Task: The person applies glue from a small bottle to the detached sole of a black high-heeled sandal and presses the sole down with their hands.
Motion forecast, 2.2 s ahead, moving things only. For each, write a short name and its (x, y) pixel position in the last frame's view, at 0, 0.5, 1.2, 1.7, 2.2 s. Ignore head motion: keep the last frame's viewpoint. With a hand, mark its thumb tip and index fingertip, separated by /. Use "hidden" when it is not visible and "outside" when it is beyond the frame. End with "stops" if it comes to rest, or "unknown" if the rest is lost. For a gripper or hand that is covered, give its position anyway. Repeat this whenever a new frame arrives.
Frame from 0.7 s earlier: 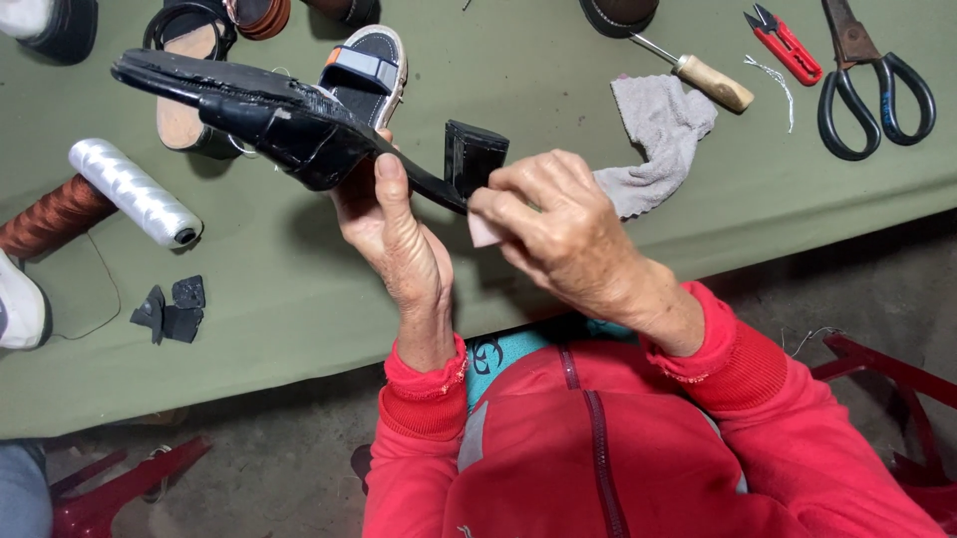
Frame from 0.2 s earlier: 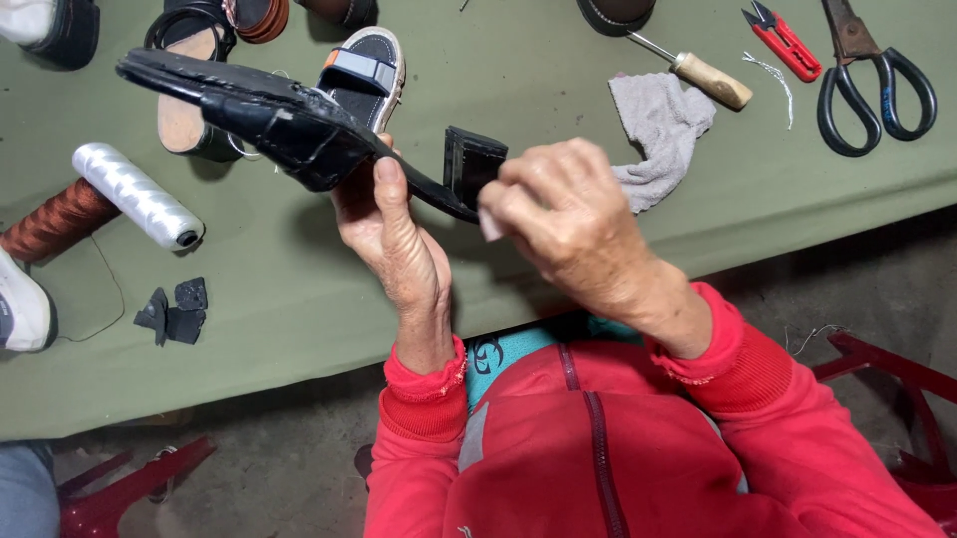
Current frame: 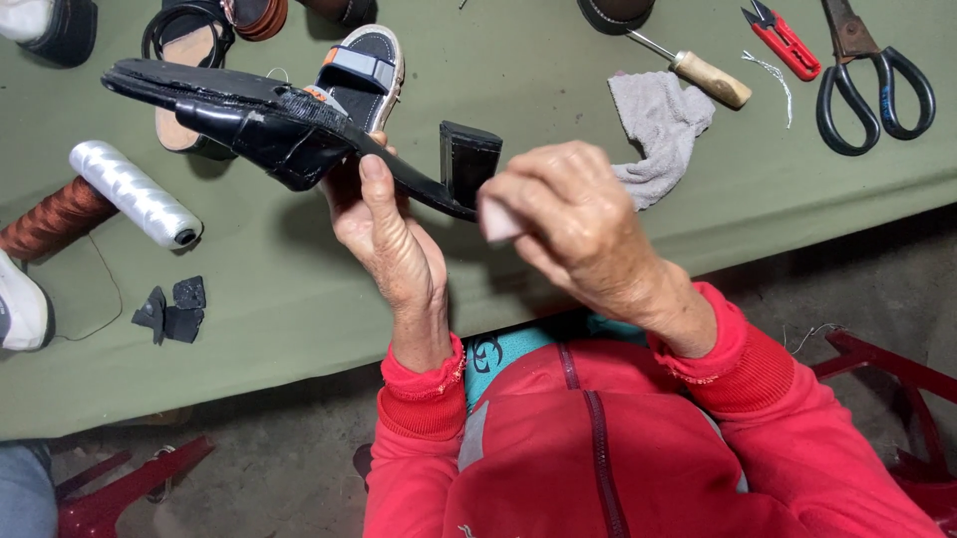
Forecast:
black high-heeled sandal: (304, 131) (377, 128) (447, 137) (462, 146) (473, 161)
small pink sponge: (501, 218) (589, 140) (548, 130) (514, 156) (526, 100)
left hand: (366, 163)/(353, 138) (390, 165)/(407, 135) (418, 178)/(479, 175) (460, 203)/(474, 203) (481, 226)/(473, 174)
right hand: (512, 219)/(494, 190) (606, 157)/(583, 115) (564, 142)/(539, 100) (516, 155)/(507, 139) (538, 83)/(524, 82)

